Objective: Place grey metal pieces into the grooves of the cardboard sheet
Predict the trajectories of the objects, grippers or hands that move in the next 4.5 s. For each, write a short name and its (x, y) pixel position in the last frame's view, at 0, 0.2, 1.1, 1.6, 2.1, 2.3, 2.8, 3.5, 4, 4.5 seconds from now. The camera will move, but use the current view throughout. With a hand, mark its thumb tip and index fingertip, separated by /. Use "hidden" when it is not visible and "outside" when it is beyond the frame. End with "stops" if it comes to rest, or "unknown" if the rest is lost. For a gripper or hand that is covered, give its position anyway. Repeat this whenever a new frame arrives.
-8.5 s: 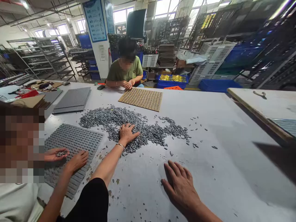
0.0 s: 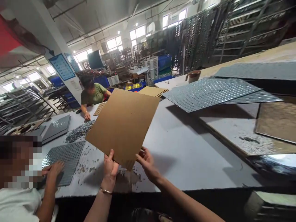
grooved cardboard sheet: (124, 125) (135, 131) (133, 161) (138, 167) (142, 173) (140, 166) (138, 152) (140, 160) (135, 149) (128, 154)
left hand: (115, 148)/(112, 146) (118, 159)/(118, 159) (110, 150)/(104, 144) unknown
right hand: (136, 153)/(135, 146) (147, 145)/(148, 140) (150, 170)/(147, 161) unknown

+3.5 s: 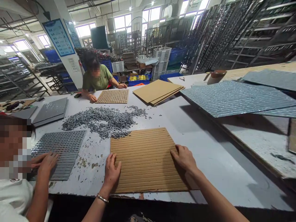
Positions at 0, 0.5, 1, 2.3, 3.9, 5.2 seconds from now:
grooved cardboard sheet: (144, 158) (143, 147) (137, 153) (148, 164) stops
handful of grey metal pieces: hidden hidden hidden (124, 122) (123, 148) (107, 144)
left hand: (117, 162)/(115, 155) (102, 142)/(102, 139) (102, 148)/(101, 144) (136, 155)/(130, 144) unknown
right hand: (173, 149)/(176, 145) (167, 136)/(167, 138) (170, 141)/(166, 135) (118, 123)/(119, 120) (120, 148)/(121, 148) (118, 139)/(118, 139)

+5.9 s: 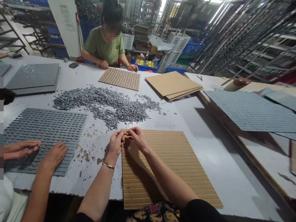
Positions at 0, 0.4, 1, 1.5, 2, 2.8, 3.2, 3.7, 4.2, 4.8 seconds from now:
handful of grey metal pieces: (122, 139) (117, 137) (118, 138) (122, 140) (118, 138) (122, 142) (128, 145) (125, 143) (126, 143) (129, 144)
left hand: (124, 133)/(124, 132) (119, 130)/(118, 131) (120, 131)/(120, 131) (126, 133)/(124, 134) (120, 131)/(121, 131) (128, 134)/(126, 134) (132, 136)/(131, 136) (129, 135)/(127, 136) (131, 136)/(129, 136) (135, 138)/(133, 138)
right hand: (128, 130)/(129, 131) (130, 128)/(130, 129) (128, 130)/(127, 131) (127, 132)/(126, 133) (132, 129)/(131, 129) (131, 130)/(131, 132) (137, 133)/(136, 136) (135, 130)/(134, 131) (135, 128)/(134, 128) (139, 134)/(138, 135)

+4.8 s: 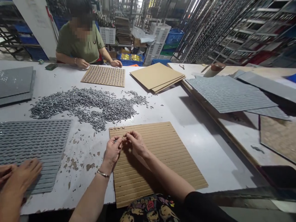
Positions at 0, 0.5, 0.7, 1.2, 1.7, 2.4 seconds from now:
handful of grey metal pieces: (118, 145) (118, 146) (118, 146) (115, 143) (117, 146) (100, 141)
left hand: (123, 138)/(121, 139) (122, 138)/(121, 139) (122, 138)/(121, 139) (114, 134)/(119, 136) (118, 137)/(119, 139) (102, 134)/(101, 136)
right hand: (126, 133)/(126, 135) (129, 127)/(128, 127) (126, 127)/(127, 126) (121, 131)/(120, 131) (118, 139)/(119, 142) (114, 132)/(113, 132)

